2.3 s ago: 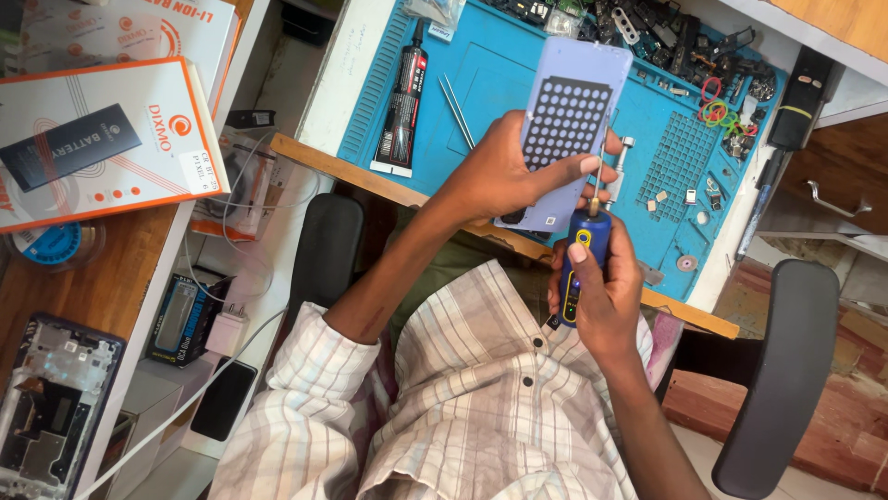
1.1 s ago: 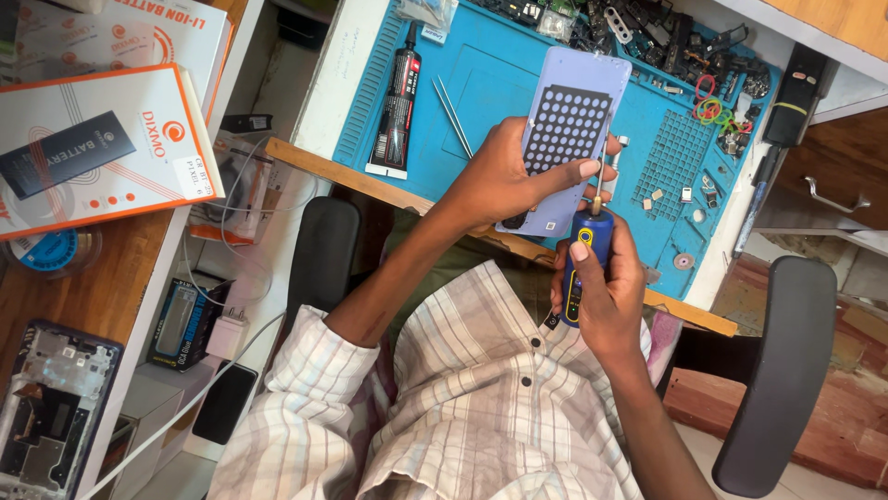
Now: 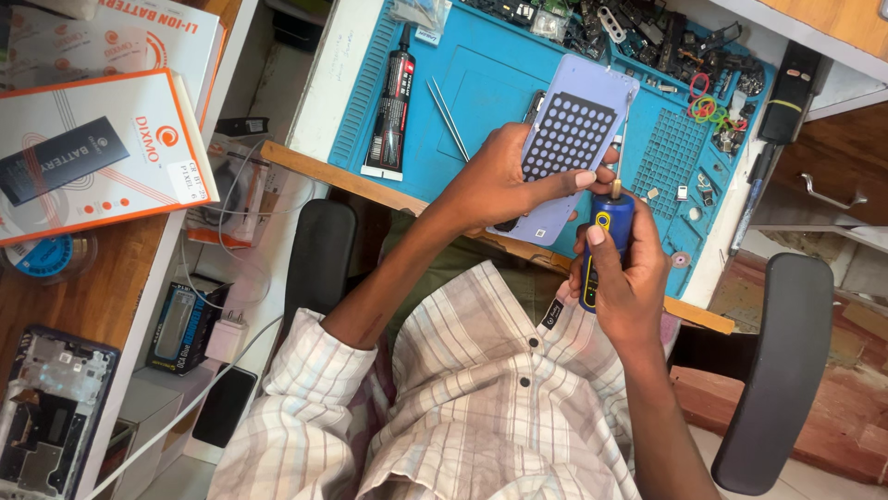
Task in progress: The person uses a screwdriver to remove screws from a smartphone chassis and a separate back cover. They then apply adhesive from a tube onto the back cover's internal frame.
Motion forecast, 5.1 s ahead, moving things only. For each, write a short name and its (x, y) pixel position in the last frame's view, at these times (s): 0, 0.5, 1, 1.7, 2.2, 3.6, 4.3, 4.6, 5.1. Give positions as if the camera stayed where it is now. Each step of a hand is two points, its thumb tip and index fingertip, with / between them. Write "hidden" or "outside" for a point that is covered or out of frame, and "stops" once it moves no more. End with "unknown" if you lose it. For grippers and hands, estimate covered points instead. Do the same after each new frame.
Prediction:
lavender phone back cover: (568, 147) (541, 149) (508, 163) (471, 189) (493, 114) (484, 93) (476, 81) (485, 84) (488, 84)
blue electric screwdriver tool: (608, 239) (613, 236) (609, 245) (614, 264) (598, 289) (512, 315) (529, 298) (527, 302) (527, 292)
left hand: (591, 182)/(606, 154) (561, 190)/(581, 173) (525, 209)/(539, 199) (487, 223)/(512, 196) (434, 233)/(544, 40) (480, 85)/(532, 121) (516, 109)/(539, 126) (487, 75)/(542, 126) (478, 71)/(549, 115)
right hand: (595, 226)/(601, 193) (590, 227)/(607, 195) (581, 246)/(599, 208) (591, 271)/(614, 228) (583, 291)/(571, 257) (497, 320)/(482, 287) (524, 298)/(502, 268) (519, 301)/(502, 271) (510, 298)/(504, 261)

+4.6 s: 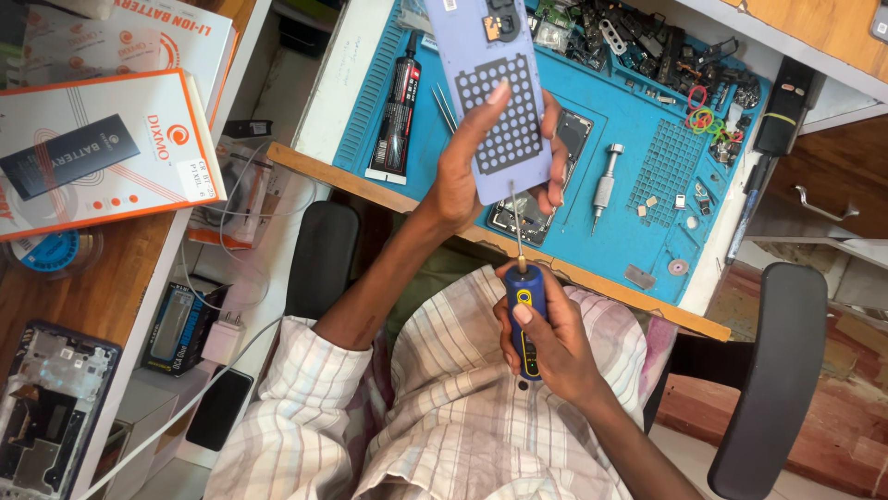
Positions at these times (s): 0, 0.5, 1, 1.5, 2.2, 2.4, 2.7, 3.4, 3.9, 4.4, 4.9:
lavender phone back cover: (491, 92) (494, 91) (503, 119) (494, 109) (522, 108) (528, 115) (543, 128) (537, 122) (533, 121) (537, 118) (510, 107)
blue electric screwdriver tool: (526, 306) (526, 296) (540, 276) (560, 270) (589, 265) (590, 266) (593, 263) (589, 263) (588, 263) (594, 264) (601, 264)
left hand: (494, 83)/(545, 134) (484, 79)/(552, 123) (487, 93)/(552, 122) (481, 87)/(547, 121) (541, 131)/(584, 138) (544, 142)/(582, 149) (552, 155)/(589, 139) (555, 151)/(587, 154) (580, 173)/(592, 150) (576, 174)/(587, 146) (552, 157)/(568, 130)
right hand: (518, 304)/(502, 275) (510, 301)/(504, 265) (519, 284)/(525, 250) (539, 275)/(554, 238) (566, 271)/(574, 233) (568, 272)/(574, 241) (573, 265)/(581, 229) (569, 267)/(572, 236) (570, 262)/(571, 235) (570, 266)/(577, 235) (580, 266)/(585, 230)

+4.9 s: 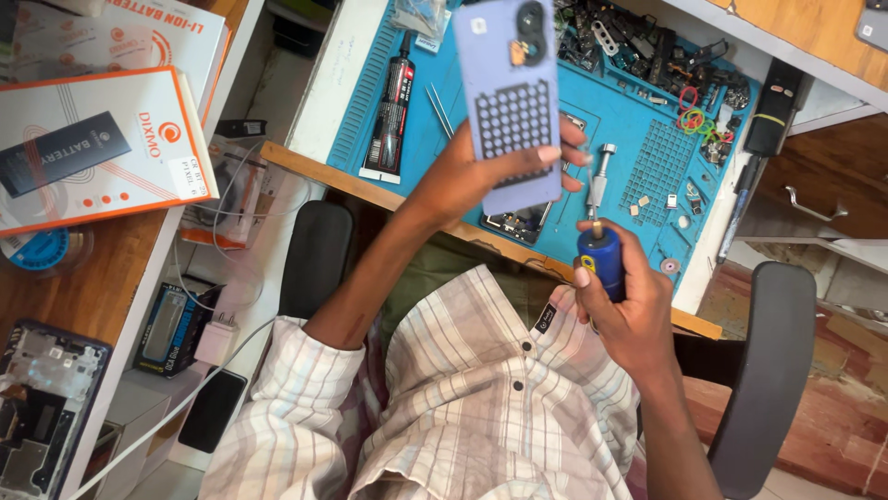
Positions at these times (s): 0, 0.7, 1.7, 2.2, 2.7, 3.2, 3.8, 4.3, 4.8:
lavender phone back cover: (511, 104) (532, 114) (543, 123) (553, 131) (555, 137) (572, 127) (600, 162) (589, 185) (608, 192)
blue electric screwdriver tool: (601, 262) (589, 258) (592, 264) (591, 262) (595, 260) (601, 271) (591, 299) (584, 268) (562, 302)
left hand: (552, 154)/(569, 127) (571, 169)/(585, 144) (569, 183)/(585, 159) (584, 192)/(601, 164) (575, 208)/(598, 177) (585, 172)/(598, 128) (605, 221)/(630, 210) (629, 225)/(642, 186) (635, 236)/(648, 195)
right hand: (580, 264)/(585, 229) (567, 260)/(575, 228) (570, 264)/(577, 235) (573, 260)/(581, 225) (578, 253)/(588, 218) (616, 254)/(595, 213) (618, 241)/(584, 258) (589, 266)/(595, 261) (595, 280)/(594, 284)

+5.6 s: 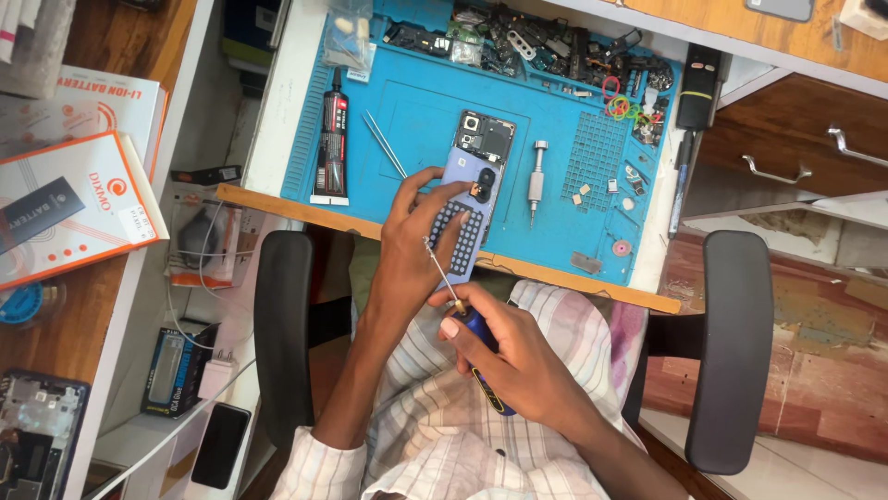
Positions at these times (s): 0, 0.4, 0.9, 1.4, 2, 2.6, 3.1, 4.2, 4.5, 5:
blue electric screwdriver tool: (475, 340) (491, 330) (513, 274) (464, 264) (529, 319) (502, 312) (455, 281) (446, 254) (431, 251) (426, 250)
small metal blade: hidden hidden hidden hidden hidden (648, 81) (591, 267) (580, 348) (631, 346) (593, 329)
left hand: (463, 218)/(464, 186) (474, 220)/(469, 191) (535, 281)/(512, 218) (494, 253)/(484, 225) (565, 315)/(558, 309) (533, 303)/(529, 292) (495, 300)/(504, 276) (496, 267)/(518, 264) (474, 261)/(496, 256) (461, 270)/(488, 257)
right hand: (446, 325)/(434, 303) (462, 312)/(453, 292) (562, 280)/(524, 216) (600, 213)/(584, 200) (646, 98)/(635, 116) (642, 84)/(641, 88) (623, 282)/(608, 258) (612, 357)/(595, 340) (665, 347)/(642, 325) (633, 339)/(615, 318)

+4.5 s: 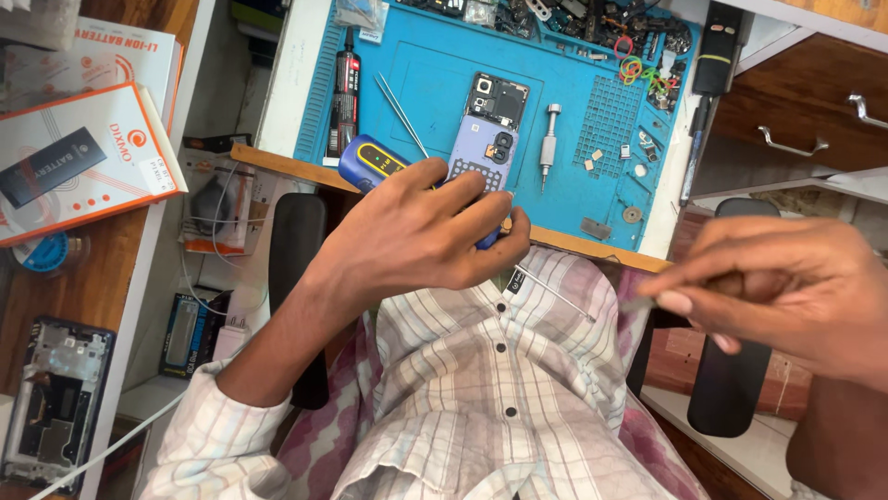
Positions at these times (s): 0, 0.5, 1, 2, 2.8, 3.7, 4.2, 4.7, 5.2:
blue electric screwdriver tool: (437, 208) (433, 207) (417, 201) (416, 215) (445, 278) (492, 364) (531, 377) (431, 314) (467, 308)
small metal blade: (635, 301) (597, 287) (559, 286) (548, 290) (651, 131) hidden hidden hidden hidden
left hand: (480, 218)/(502, 212) (467, 228)/(494, 213) (454, 219)/(471, 214) (445, 239)/(470, 225) (478, 287)/(500, 257) (569, 363)/(545, 371) (601, 398)/(570, 390) (504, 308)/(490, 323) (536, 294)/(524, 300)
right hand: (669, 301)/(646, 280) (637, 296)/(620, 276) (603, 299)/(591, 278) (581, 300)/(563, 285) (661, 137)/(673, 128) (612, 319)/(609, 292) (651, 333)/(661, 309) (804, 217)/(800, 196) (750, 179)/(763, 150)

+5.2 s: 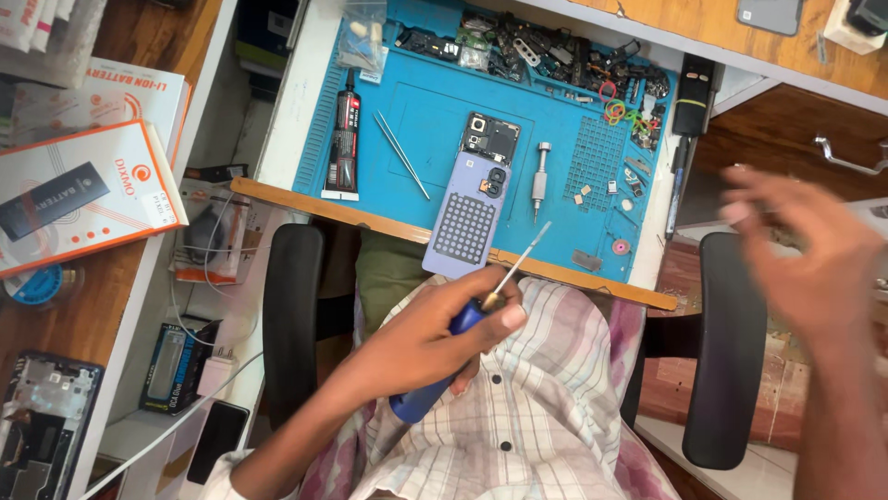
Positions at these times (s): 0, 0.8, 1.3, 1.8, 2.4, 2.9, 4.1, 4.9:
lavender phone back cover: (466, 217) (466, 217) (466, 217) (466, 217) (471, 217) (456, 172) (503, 202) (512, 206)
blue electric screwdriver tool: (458, 331) (496, 364) (428, 358) (540, 310) (589, 306) (552, 344) (564, 330) (571, 318)
left hand: (524, 317)/(514, 323) (548, 412)/(528, 371) (493, 378)/(472, 372) (576, 302)/(580, 238) (481, 240)/(436, 173) (468, 182)/(464, 139) (514, 219)/(530, 182) (516, 228)/(526, 179)
right hand: (727, 206)/(738, 178) (595, 331)/(597, 323) (729, 287)/(733, 272) (700, 257)/(686, 252) (589, 300)/(562, 275) (557, 341)/(527, 294) (563, 325)/(548, 277) (564, 324)/(556, 276)

